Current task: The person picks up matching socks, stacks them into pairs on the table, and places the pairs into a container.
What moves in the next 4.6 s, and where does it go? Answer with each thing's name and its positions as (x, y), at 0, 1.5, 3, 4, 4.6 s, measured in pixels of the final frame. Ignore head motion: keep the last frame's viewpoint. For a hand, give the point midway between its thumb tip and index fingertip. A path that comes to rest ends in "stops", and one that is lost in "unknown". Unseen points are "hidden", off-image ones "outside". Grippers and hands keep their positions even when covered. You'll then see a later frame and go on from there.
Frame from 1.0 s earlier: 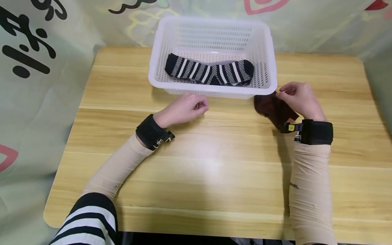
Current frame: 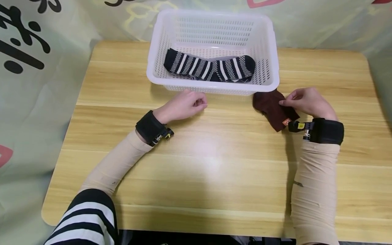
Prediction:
maroon sock with orange label: (274, 107) (289, 88) (288, 109) (231, 130) (224, 131)
left hand: (209, 106) (209, 108) (212, 109) (227, 106) (217, 120)
right hand: (288, 103) (300, 76) (307, 94) (236, 117) (230, 118)

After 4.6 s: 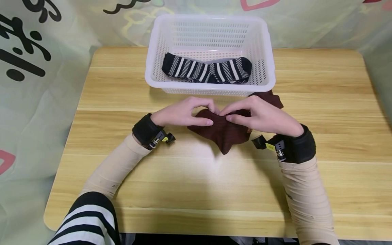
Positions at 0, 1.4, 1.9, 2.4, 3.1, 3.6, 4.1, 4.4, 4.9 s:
maroon sock with orange label: (223, 131) (219, 123) (218, 123) (217, 124) (217, 125) (217, 126) (214, 126) (211, 125) (211, 124)
left hand: (216, 121) (202, 115) (201, 113) (198, 112) (202, 109) (205, 116) (201, 124) (200, 126) (197, 123)
right hand: (228, 118) (235, 115) (236, 113) (237, 114) (237, 111) (235, 109) (226, 123) (222, 129) (223, 128)

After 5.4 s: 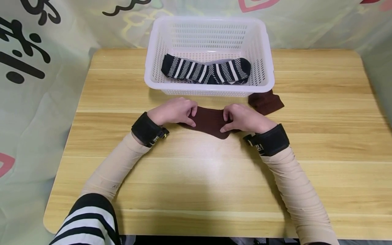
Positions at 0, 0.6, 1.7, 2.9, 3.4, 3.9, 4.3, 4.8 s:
right hand: (228, 126) (231, 126) (234, 128) (238, 118) (232, 116) (231, 119) (236, 120) (222, 123)

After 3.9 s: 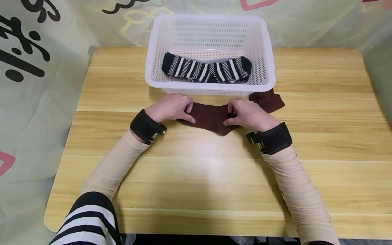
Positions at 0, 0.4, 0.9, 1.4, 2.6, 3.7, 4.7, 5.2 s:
left hand: (193, 118) (192, 118) (199, 120) (200, 125) (195, 121) (195, 121) (195, 120) (197, 115)
right hand: (232, 118) (237, 119) (222, 122) (219, 127) (234, 122) (281, 85) (276, 95) (274, 103)

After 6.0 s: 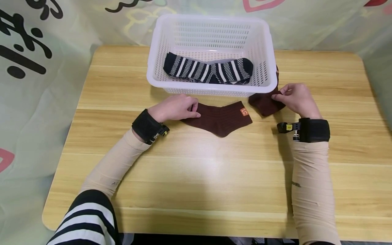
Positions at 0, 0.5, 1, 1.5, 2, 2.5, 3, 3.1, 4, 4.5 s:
maroon sock with orange label: (265, 103) (271, 101) (285, 91) (295, 102) (286, 115) (272, 125) (261, 130) (259, 131) (251, 125) (239, 121)
left hand: (199, 115) (199, 115) (199, 115) (199, 114) (204, 114) (213, 112) (219, 107) (220, 107) (214, 107) (210, 100)
right hand: (281, 97) (284, 90) (297, 80) (303, 86) (292, 96) (272, 107) (263, 114) (260, 116) (258, 111) (255, 110)

